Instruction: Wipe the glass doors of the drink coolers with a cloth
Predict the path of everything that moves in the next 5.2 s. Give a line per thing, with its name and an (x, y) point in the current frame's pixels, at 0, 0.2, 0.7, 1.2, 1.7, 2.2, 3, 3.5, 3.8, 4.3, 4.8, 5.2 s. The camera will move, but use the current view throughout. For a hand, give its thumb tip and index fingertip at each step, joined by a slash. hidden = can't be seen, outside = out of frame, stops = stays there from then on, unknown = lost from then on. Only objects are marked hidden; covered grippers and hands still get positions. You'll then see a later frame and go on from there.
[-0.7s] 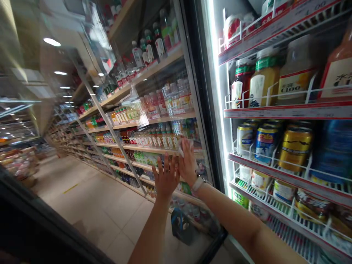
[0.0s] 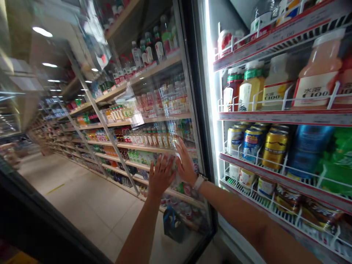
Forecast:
white-grey cleaning cloth: (174, 160) (168, 165) (121, 192) (99, 185) (77, 155) (117, 202) (104, 208) (99, 146) (109, 172) (115, 194) (110, 180) (111, 180)
left hand: (173, 169)/(173, 158) (171, 172)/(173, 161) (121, 195)/(116, 182) (110, 187)/(94, 177) (85, 157)/(69, 142) (120, 202)/(113, 192) (106, 207)/(91, 202) (102, 151)/(94, 136) (116, 178)/(110, 165) (114, 197)/(118, 183) (118, 182)/(115, 170) (116, 186)/(124, 175)
right hand: (175, 157)/(174, 142) (167, 155)/(162, 143) (168, 163)/(163, 151) (115, 165)/(102, 148) (118, 163)/(106, 148) stops

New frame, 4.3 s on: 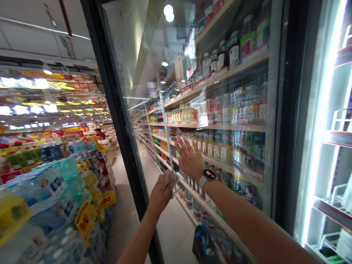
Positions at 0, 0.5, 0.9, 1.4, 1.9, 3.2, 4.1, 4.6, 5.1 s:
white-grey cleaning cloth: (172, 183) (171, 170) (171, 170) (168, 137) (189, 180) (198, 172) (199, 180) (194, 138) (196, 152)
left hand: (170, 185)/(175, 175) (175, 174)/(176, 163) (173, 176)/(180, 170) (175, 144)/(175, 133) (192, 188)/(201, 183) (200, 180)/(209, 169) (204, 184)/(212, 174) (197, 144)/(200, 131) (200, 161)/(207, 150)
right hand: (178, 157)/(175, 142) (179, 158)/(175, 143) (179, 157)/(175, 142) (210, 147)/(207, 132) (211, 147)/(209, 132) (212, 149)/(210, 134) (211, 150)/(207, 136) (211, 153)/(211, 138) (211, 160)/(214, 144)

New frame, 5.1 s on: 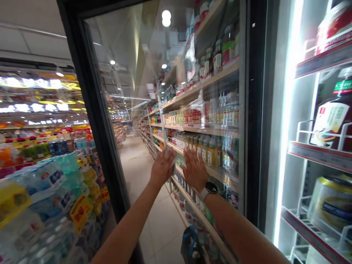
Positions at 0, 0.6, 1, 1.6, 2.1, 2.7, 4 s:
white-grey cleaning cloth: (168, 158) (177, 187) (173, 161) (172, 141) (181, 190) (171, 168) (151, 158)
left hand: (172, 166)/(177, 156) (175, 191)/(182, 183) (176, 167)/(179, 156) (174, 149)/(175, 136) (177, 194)/(187, 187) (175, 174)/(178, 164) (151, 162)/(148, 151)

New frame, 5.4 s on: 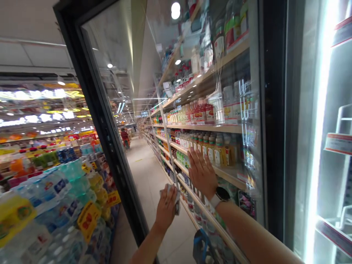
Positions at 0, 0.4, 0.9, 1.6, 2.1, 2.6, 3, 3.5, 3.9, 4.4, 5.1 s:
white-grey cleaning cloth: (172, 197) (169, 144) (182, 197) (180, 193) (175, 143) (180, 186) (181, 182) (205, 154) (208, 159) (193, 156) (216, 180)
left hand: (170, 198)/(176, 188) (175, 152)/(173, 137) (180, 199)/(190, 191) (181, 198)/(183, 187) (182, 150)/(178, 136) (185, 194)/(186, 182) (184, 186)/(186, 176) (212, 161)/(215, 147) (214, 166)/(213, 151) (182, 171)/(180, 157) (185, 177)/(181, 159)
right hand: (189, 167)/(188, 152) (189, 167)/(188, 152) (190, 167)/(189, 153) (190, 166)/(188, 152) (192, 167)/(188, 153) (191, 167)/(185, 154) (226, 168)/(225, 152) (225, 170)/(225, 154) (219, 175)/(215, 157) (187, 168)/(190, 149) (211, 186)/(211, 169)

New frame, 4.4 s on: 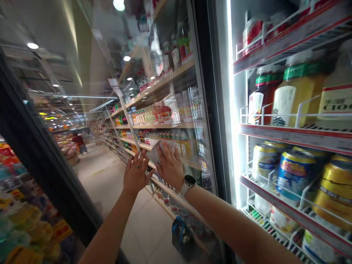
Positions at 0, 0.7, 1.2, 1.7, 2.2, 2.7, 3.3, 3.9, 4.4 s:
white-grey cleaning cloth: (161, 153) (182, 168) (178, 174) (171, 159) (175, 184) (179, 142) (183, 186) (173, 170) (176, 141)
right hand: (156, 164)/(157, 147) (178, 175)/(177, 161) (173, 180)/(176, 167) (167, 167)/(168, 154) (170, 191)/(168, 180) (173, 150)/(174, 137) (177, 192)/(177, 181) (169, 179)/(163, 169) (172, 151)/(170, 137)

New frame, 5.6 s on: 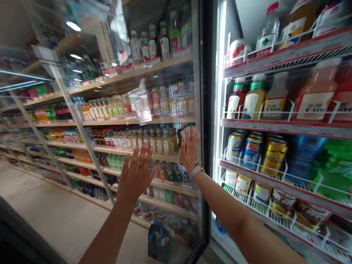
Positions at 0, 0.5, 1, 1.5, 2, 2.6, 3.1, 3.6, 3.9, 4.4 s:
white-grey cleaning cloth: (189, 136) (198, 176) (200, 136) (196, 166) (171, 151) (154, 146) (142, 207) (113, 119) (107, 193) (92, 159)
left hand: (154, 167)/(153, 150) (154, 167)/(154, 150) (155, 166)/(154, 150) (155, 167)/(154, 150) (151, 171)/(153, 156) (100, 182)/(75, 165) (100, 185)/(76, 167) (89, 190)/(67, 168) (66, 190)/(16, 170) (72, 187)/(23, 167)
right hand: (184, 142)/(187, 128) (191, 181)/(198, 171) (194, 143)/(198, 130) (191, 171)/(192, 160) (164, 160)/(157, 148) (148, 161)/(134, 150) (143, 212)/(123, 216) (108, 140)/(84, 119) (107, 207)/(77, 210) (96, 175)/(62, 172)

